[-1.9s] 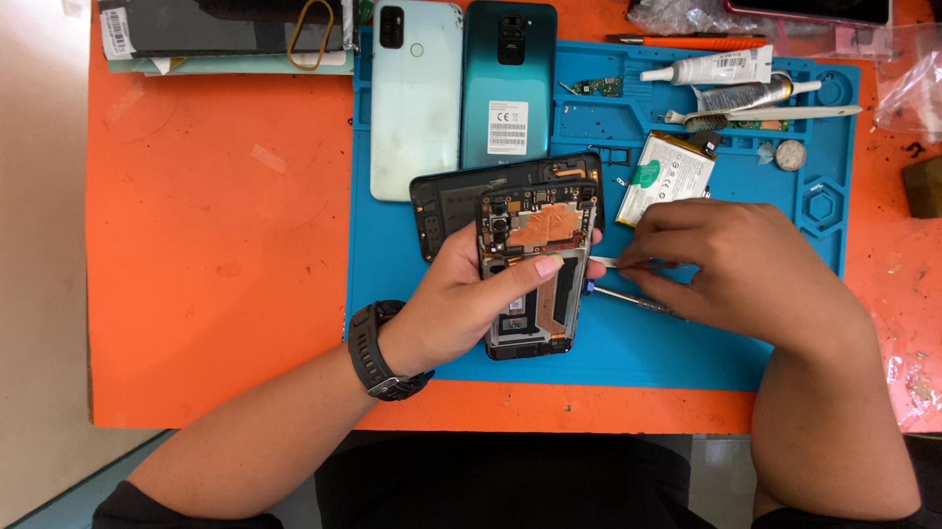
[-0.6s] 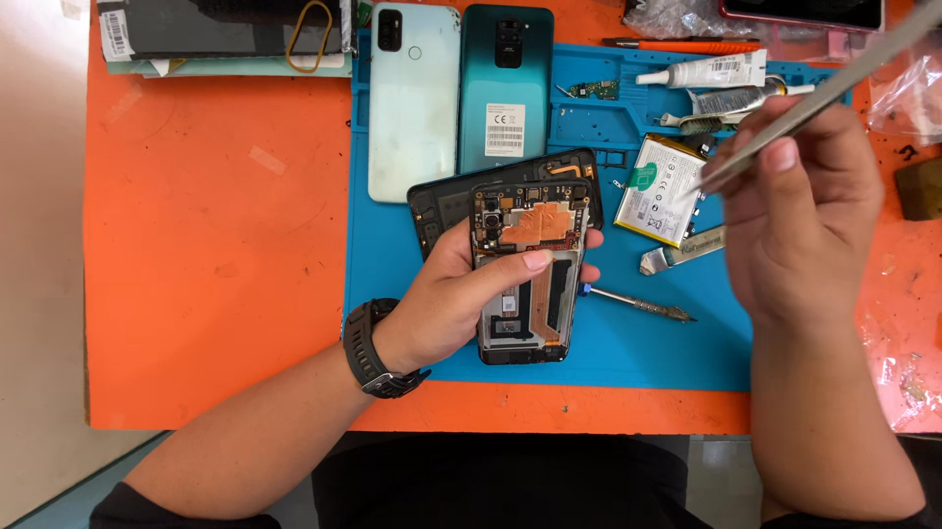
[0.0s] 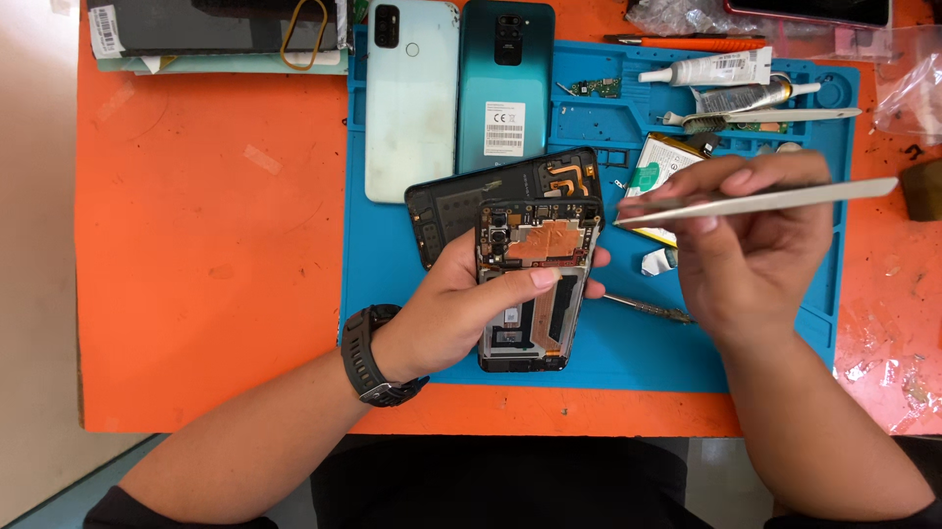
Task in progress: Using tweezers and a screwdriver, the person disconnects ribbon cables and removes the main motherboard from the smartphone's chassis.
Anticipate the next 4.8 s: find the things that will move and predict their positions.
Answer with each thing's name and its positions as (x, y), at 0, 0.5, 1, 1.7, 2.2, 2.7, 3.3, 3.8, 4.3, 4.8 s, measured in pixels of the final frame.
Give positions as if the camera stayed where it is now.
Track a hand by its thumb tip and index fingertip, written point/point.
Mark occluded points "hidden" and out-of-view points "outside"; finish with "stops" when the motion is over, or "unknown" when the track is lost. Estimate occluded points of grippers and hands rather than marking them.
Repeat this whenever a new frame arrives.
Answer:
motherboard with copper foil shield: (540, 238) (549, 247) (550, 255) (540, 258) (537, 256) (541, 254) (563, 235) (679, 163) (637, 193) (653, 215)
metal tweezers: (758, 203) (754, 249) (751, 231) (737, 232) (735, 233) (686, 249) (718, 208) (745, 174) (715, 208) (721, 272)
left hand: (547, 273)/(582, 228) (556, 283)/(585, 224) (560, 288)/(588, 246) (554, 279)/(569, 217) (498, 221)/(574, 220) (496, 222)/(573, 215) (471, 217)/(576, 229) (468, 217)/(574, 216) (493, 204)/(541, 193) (532, 236)/(554, 220)
right hand: (695, 213)/(738, 189) (670, 233)/(718, 226) (676, 229)/(715, 215) (669, 242)/(700, 223) (666, 242)/(692, 225) (609, 266)/(620, 230) (601, 253)/(617, 249) (710, 192)/(676, 171) (681, 214)/(683, 209) (693, 238)/(705, 237)

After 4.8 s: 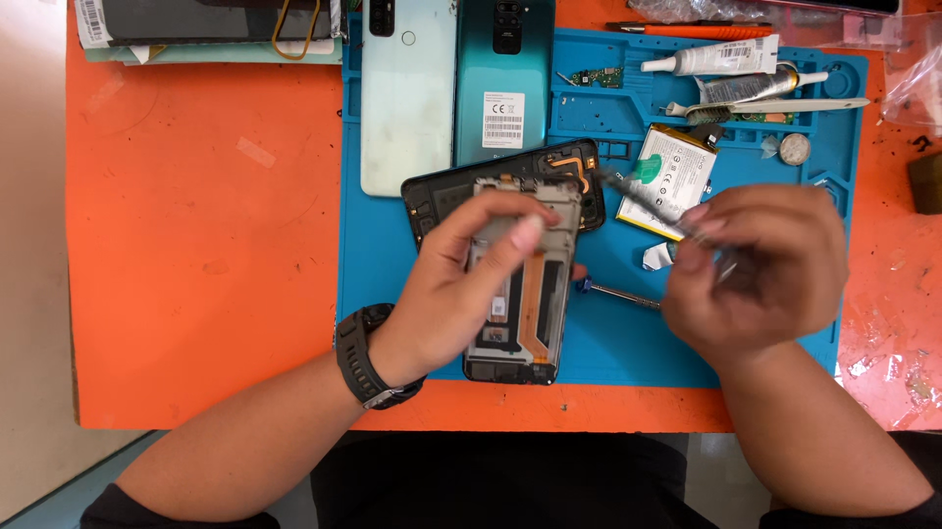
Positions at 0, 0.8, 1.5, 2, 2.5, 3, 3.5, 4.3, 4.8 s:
opened smartphone chassis: (520, 282) (525, 296) (517, 280) (510, 268) (503, 261) stops
motherboard with copper foil shield: (655, 209) (578, 255) (597, 224) (585, 200) (580, 194) (579, 193) (580, 197) (577, 197) (585, 195)
metal tweezers: (724, 267) (720, 255) (717, 244) (711, 241) (694, 249) stops
left hand: (530, 231)/(553, 214) (560, 277)/(562, 275) (559, 262)/(552, 246) (547, 243)/(551, 232) (537, 231)/(541, 223) (537, 228)/(541, 218) (539, 232)/(543, 219) (541, 231)/(541, 223) (542, 239)/(544, 218)
right hand: (695, 233)/(708, 232) (674, 257)/(668, 202) (649, 201)/(663, 191) (632, 210)/(644, 187) (622, 213)/(640, 162) (622, 216)/(645, 174) (623, 222)/(644, 178) (620, 222)/(640, 176) (624, 213)/(636, 168)

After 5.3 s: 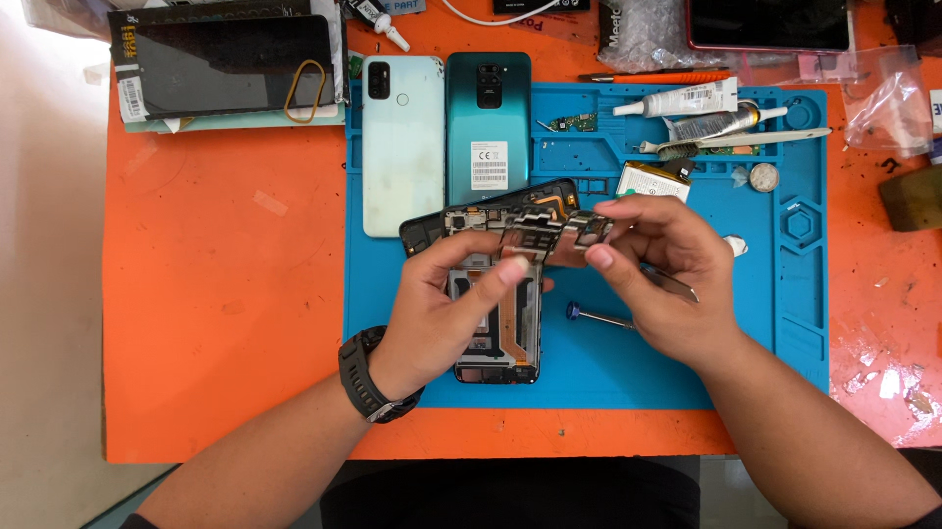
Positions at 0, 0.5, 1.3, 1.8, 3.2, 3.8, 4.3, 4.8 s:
opened smartphone chassis: (495, 295) (509, 336) (501, 306) (493, 295) (490, 285) (492, 288) stops
motherboard with copper foil shield: (556, 237) (573, 298) (580, 263) (561, 235) (560, 218) (566, 235) (573, 227) (630, 177)
metal tweezers: (665, 278) (642, 307) (656, 290) (671, 271) (651, 266) (667, 270) (672, 268) (699, 252)
left hand: (516, 268)/(529, 247) (529, 281)/(547, 287) (530, 280)/(538, 271) (516, 264)/(523, 263) (529, 257)/(535, 253) (530, 267)/(534, 262) (533, 278)/(530, 242) (486, 246)/(478, 210)
right hand: (597, 254)/(602, 213) (574, 294)/(566, 256) (597, 265)/(587, 249) (605, 249)/(610, 234) (600, 232)/(599, 200) (600, 251)/(608, 202) (607, 241)/(619, 196) (637, 209)/(678, 179)

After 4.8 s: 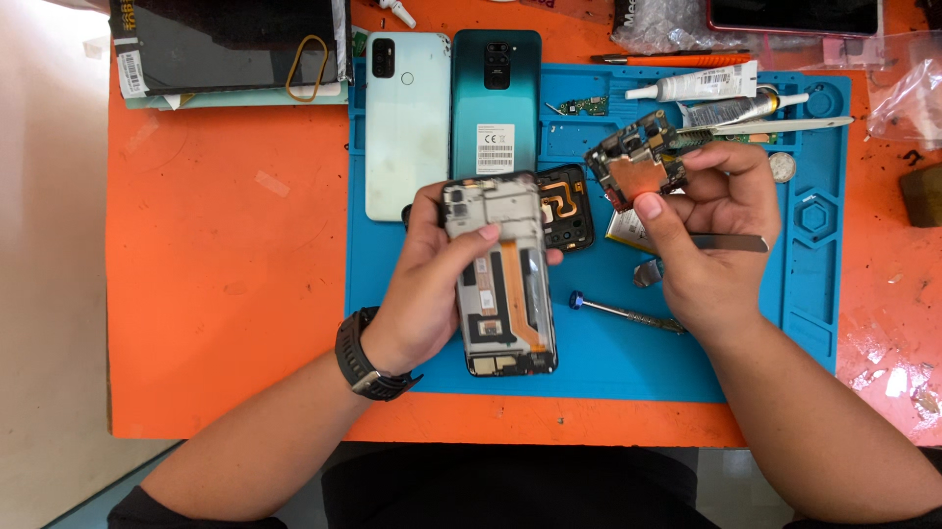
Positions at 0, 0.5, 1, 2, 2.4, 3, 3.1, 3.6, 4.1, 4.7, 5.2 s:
opened smartphone chassis: (500, 273) (508, 275) (525, 302) (524, 303) (524, 307) (526, 311) (527, 312) (530, 303) (540, 308) stops
motherboard with copper foil shield: (640, 163) (618, 166) (550, 243) (541, 258) (538, 259) (544, 267) (544, 266) (537, 255) (543, 263) (546, 269) (547, 270)
metal tweezers: (709, 242) (701, 245) (658, 270) (646, 295) (645, 292) (638, 286) (638, 285) (622, 290) (616, 277) stops
left hand: (489, 232)/(482, 194) (497, 228)/(529, 188) (537, 283)/(546, 218) (539, 282)/(542, 220) (542, 285)/(552, 236) (536, 274)/(556, 257) (536, 272)/(553, 255) (520, 266)/(541, 218) (542, 320)/(543, 242) (551, 328)/(552, 248) (546, 320)/(552, 248)
right hand: (647, 197)/(691, 166) (635, 203)/(675, 171) (588, 260)/(599, 224) (570, 278)/(578, 243) (561, 276)/(577, 236) (562, 274)/(559, 239) (564, 271)/(561, 244) (555, 294)/(561, 214) (553, 287)/(543, 271) (554, 288)/(540, 278) (555, 295)/(550, 284)

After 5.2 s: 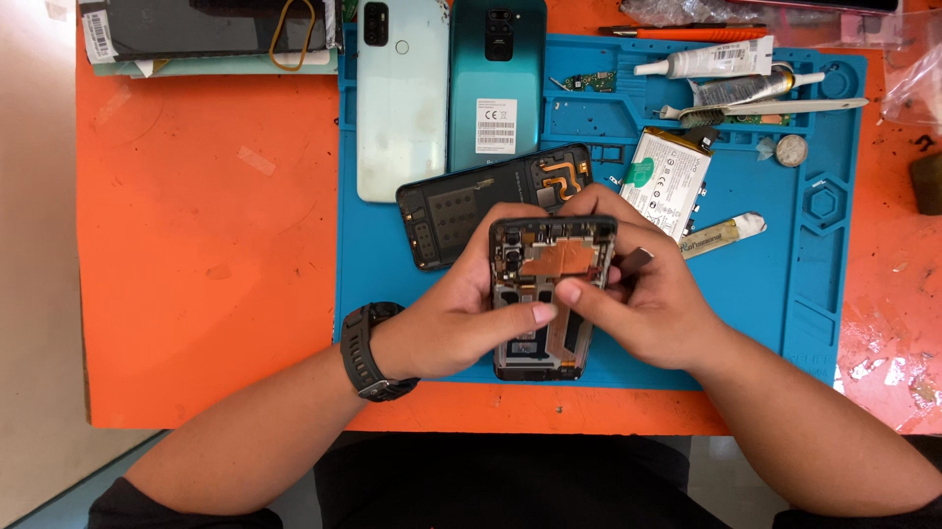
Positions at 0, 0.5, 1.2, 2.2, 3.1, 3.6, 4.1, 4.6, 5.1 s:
opened smartphone chassis: (548, 298) (553, 292) (553, 287) (567, 294) (567, 301) (570, 306) (574, 306) (538, 286) (534, 293)
motherboard with copper foil shield: (552, 254) (561, 239) (564, 243) (578, 250) (575, 256) (585, 267) (586, 267) (545, 241) (545, 250)
metal tweezers: (630, 264) (636, 252) (634, 264) (633, 261) (639, 276) (646, 278) (653, 279) (645, 268) (642, 278)
left hand: (550, 307)/(557, 231) (547, 292)/(560, 206) (534, 272)/(561, 212) (565, 309)/(586, 235) (564, 319)/(578, 231) (565, 321)/(582, 251) (570, 321)/(581, 230) (539, 272)/(551, 212) (538, 262)/(553, 221)
right hand: (560, 281)/(554, 269) (559, 265)/(553, 253) (563, 266)/(554, 253) (557, 274)/(565, 266) (548, 277)/(554, 276) (539, 289)/(575, 255) (541, 290)/(581, 251) (591, 265)/(574, 247) (576, 260)/(569, 267)

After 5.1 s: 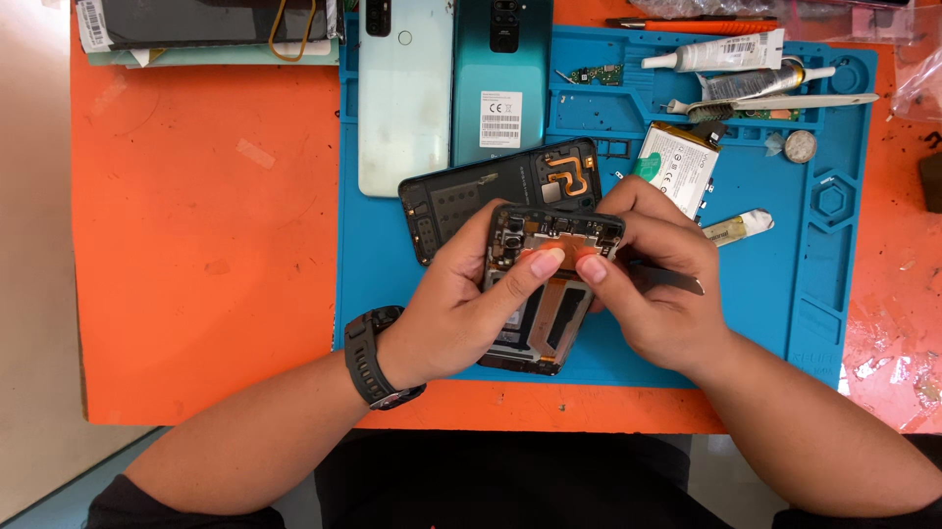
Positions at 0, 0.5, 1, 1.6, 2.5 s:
opened smartphone chassis: (542, 289) (464, 222) (415, 180) (456, 212) (507, 273)
motherboard with copper foil shield: (553, 245) (460, 150) (390, 99) (445, 138) (526, 211)
metal tweezers: (655, 275) (644, 241) (548, 260) (573, 246) (573, 246)
left hand: (547, 257)/(562, 215) (456, 170)/(457, 131) (384, 122)/(390, 82) (444, 151)/(451, 110) (531, 229)/(535, 193)
right hand: (584, 256)/(577, 263) (652, 222)/(659, 204) (544, 274)/(534, 254) (545, 332)/(557, 325) (595, 259)/(599, 237)

